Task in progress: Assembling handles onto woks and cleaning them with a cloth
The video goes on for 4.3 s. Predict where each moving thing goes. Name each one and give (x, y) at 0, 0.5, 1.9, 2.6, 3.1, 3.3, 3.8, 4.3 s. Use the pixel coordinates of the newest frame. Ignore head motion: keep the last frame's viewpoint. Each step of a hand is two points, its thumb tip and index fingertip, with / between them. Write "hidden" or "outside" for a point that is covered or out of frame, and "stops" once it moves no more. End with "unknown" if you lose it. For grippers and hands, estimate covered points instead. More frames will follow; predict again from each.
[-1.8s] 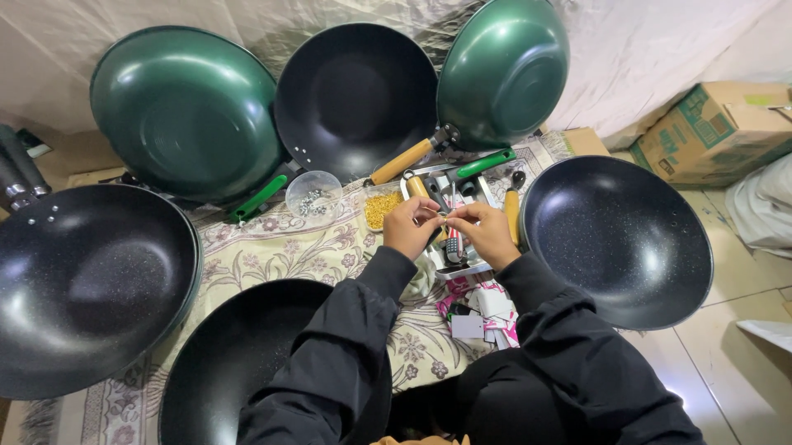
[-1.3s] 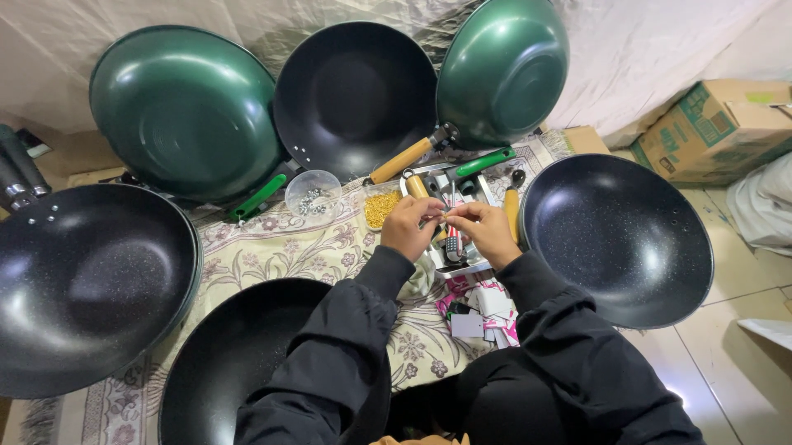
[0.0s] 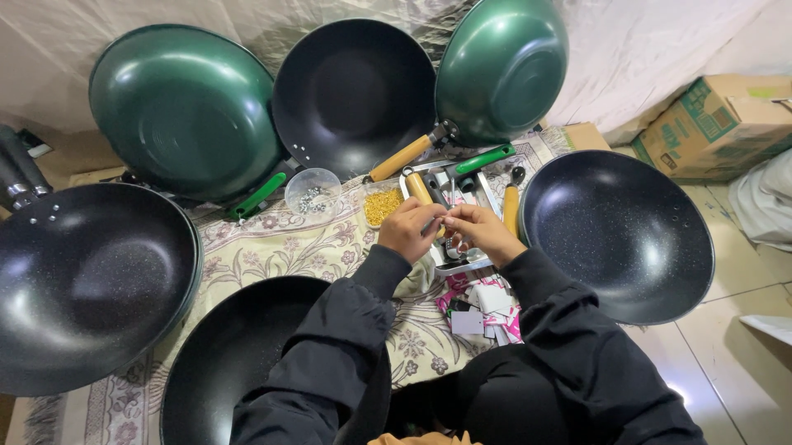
black speckled wok with grey-green handle: (266, 373) (266, 373) (264, 372) (263, 375) (262, 374) (263, 375) (271, 372) (281, 366)
pale green cloth: (417, 278) (417, 278) (417, 278) (417, 278) (417, 278) (417, 278) (417, 278) (387, 285)
small metal hanging ring: (443, 219) (443, 220) (442, 221) (443, 223) (443, 214) (439, 215) (441, 211) (434, 201)
left hand: (440, 218)/(443, 213) (441, 218)/(445, 215) (440, 223)/(430, 207) (440, 223)/(432, 208) (439, 219)/(434, 210) (435, 224)/(430, 212) (391, 285)/(380, 274) (390, 271)/(379, 259)
right hand: (443, 219)/(442, 220) (445, 217)/(445, 220) (444, 219)/(445, 219) (444, 217)/(444, 218) (450, 213)/(450, 215) (449, 212)/(449, 212) (435, 242)/(439, 240) (396, 296)/(395, 264)

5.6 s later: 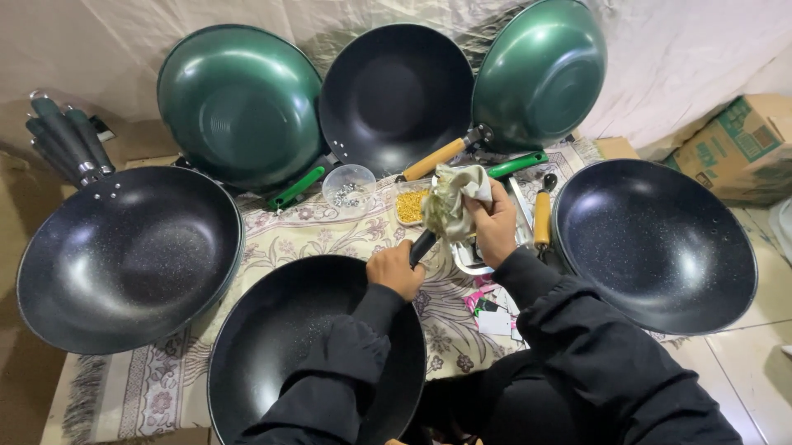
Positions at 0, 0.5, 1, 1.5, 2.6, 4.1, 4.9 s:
black speckled wok with grey-green handle: (314, 349) (314, 348) (317, 348) (316, 347) (318, 348) (354, 329) (355, 328)
pale green cloth: (455, 201) (395, 245) (419, 212) (403, 234) (411, 238) (433, 231) (461, 203)
left hand: (417, 267)/(409, 251) (416, 265)/(409, 264) (421, 266)/(409, 262) (418, 267)/(407, 266) (419, 266)/(409, 260) (355, 236)/(370, 224) (358, 238)/(373, 222)
right hand: (470, 192)/(472, 176) (407, 258)/(396, 240) (435, 224)/(430, 212) (428, 249)/(407, 233) (435, 242)/(414, 234) (441, 237)/(433, 231) (483, 226)/(475, 202)

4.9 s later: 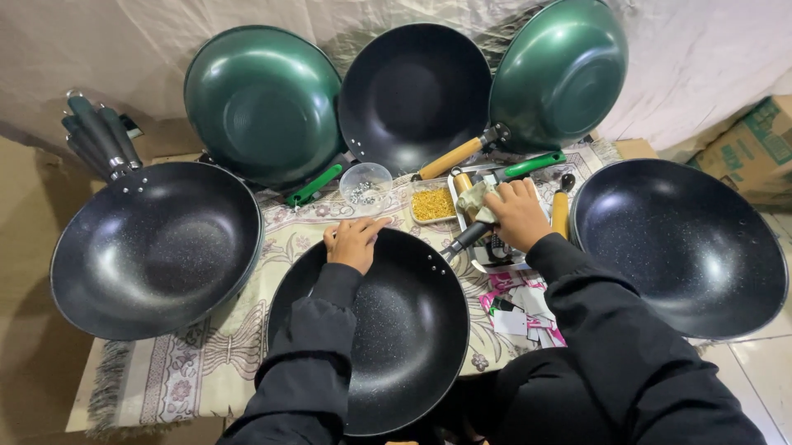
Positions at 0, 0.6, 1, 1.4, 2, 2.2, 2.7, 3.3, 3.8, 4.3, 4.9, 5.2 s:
pale green cloth: (476, 203) (461, 230) (479, 203) (459, 229) (472, 212) (485, 201) (466, 224) (524, 178) (506, 200) (436, 254) (481, 212) (463, 227)
right hand: (497, 227)/(490, 203) (472, 248)/(458, 229) (498, 227)/(488, 203) (471, 249)/(458, 230) (493, 225)/(480, 210) (510, 222)/(497, 201) (483, 234)/(472, 227) (549, 178)/(534, 162) (516, 201)/(512, 181) (428, 255)/(423, 243) (478, 205)/(484, 195) (461, 218)/(467, 213)

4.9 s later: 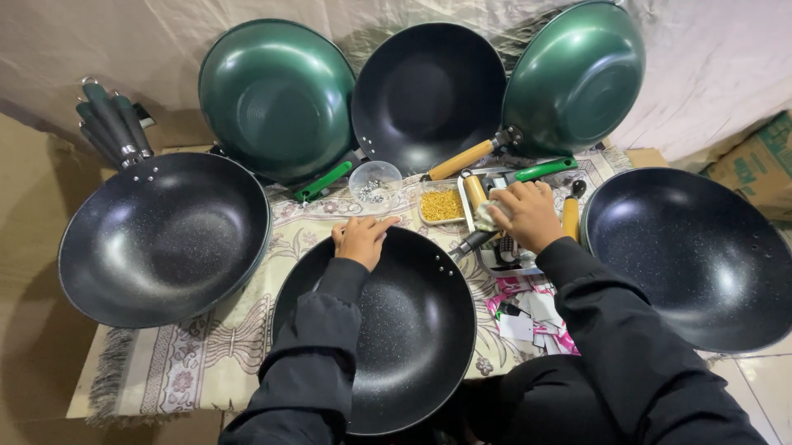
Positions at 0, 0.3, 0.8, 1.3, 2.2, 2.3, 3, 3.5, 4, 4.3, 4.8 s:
black speckled wok with grey-green handle: (375, 326) (375, 326) (375, 326) (375, 327) (373, 314) (371, 310) (372, 303) stops
pale green cloth: (490, 215) (471, 229) (435, 250) (398, 299) (405, 290) (399, 282) (445, 274) (383, 230) (342, 284) (375, 321) (446, 289)
left hand: (384, 234)/(396, 221) (383, 233)/(396, 221) (382, 232)/(396, 220) (381, 230)/(396, 219) (417, 320)/(413, 280) (396, 304)/(405, 272) (437, 306)/(460, 281) (377, 262)/(388, 221) (348, 316)/(340, 274) (384, 366)/(382, 319) (466, 323)/(449, 290)
right hand: (487, 208)/(493, 197) (470, 220)/(476, 215) (429, 255)/(434, 244) (433, 248)/(416, 243) (488, 239)/(483, 226) (489, 236)/(484, 223) (490, 236)/(489, 225) (491, 239)/(490, 227) stops

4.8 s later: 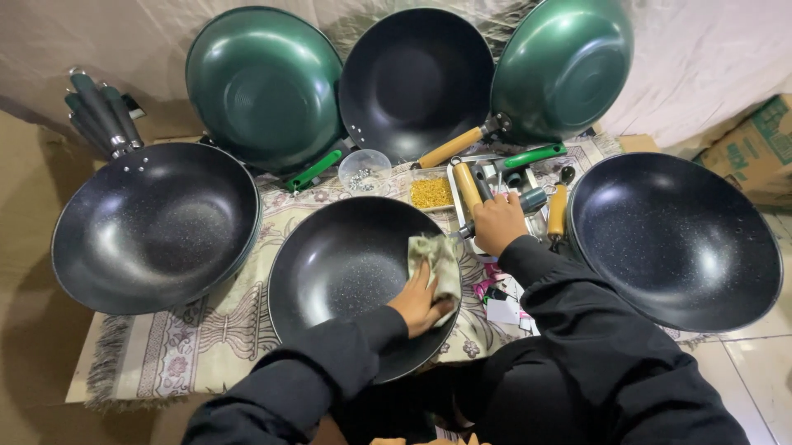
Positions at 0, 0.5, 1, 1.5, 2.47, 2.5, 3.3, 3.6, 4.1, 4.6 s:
pale green cloth: (434, 272) (373, 229) (380, 232) (426, 250) (356, 221) (356, 221) (385, 232) (349, 229) (343, 298) (432, 287)
left hand: (455, 306)/(439, 274) (383, 263)/(372, 220) (399, 268)/(385, 222) (431, 290)/(445, 247) (387, 253)/(358, 213) (388, 254)/(358, 213) (403, 268)/(391, 223) (365, 265)/(350, 225) (361, 342)/(343, 293) (458, 329)/(440, 293)

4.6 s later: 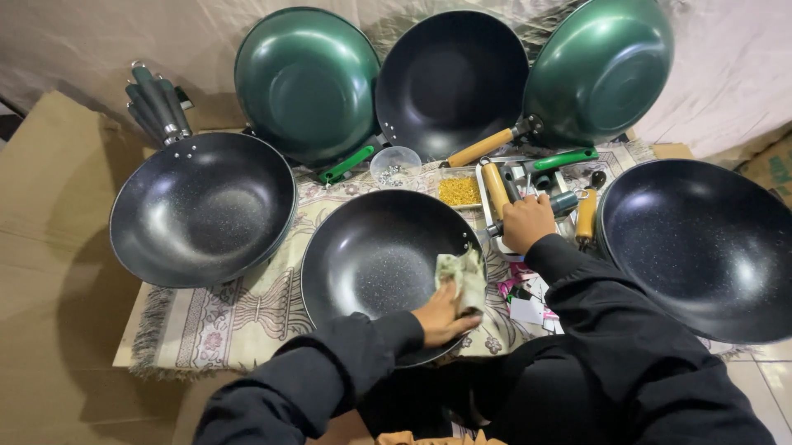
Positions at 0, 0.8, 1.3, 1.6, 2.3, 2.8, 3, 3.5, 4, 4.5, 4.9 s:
pale green cloth: (460, 279) (459, 225) (386, 213) (358, 203) (429, 244) (356, 275) (390, 301) (445, 254) (377, 205) (343, 240) (387, 285)
left hand: (484, 322)/(466, 288) (468, 266)/(466, 217) (405, 243)/(382, 207) (387, 230)/(357, 196) (428, 284)/(435, 240) (362, 322)/(354, 272) (405, 344)/(394, 299) (467, 293)/(451, 259) (387, 240)/(377, 198) (338, 258)/(336, 236) (405, 331)/(386, 282)

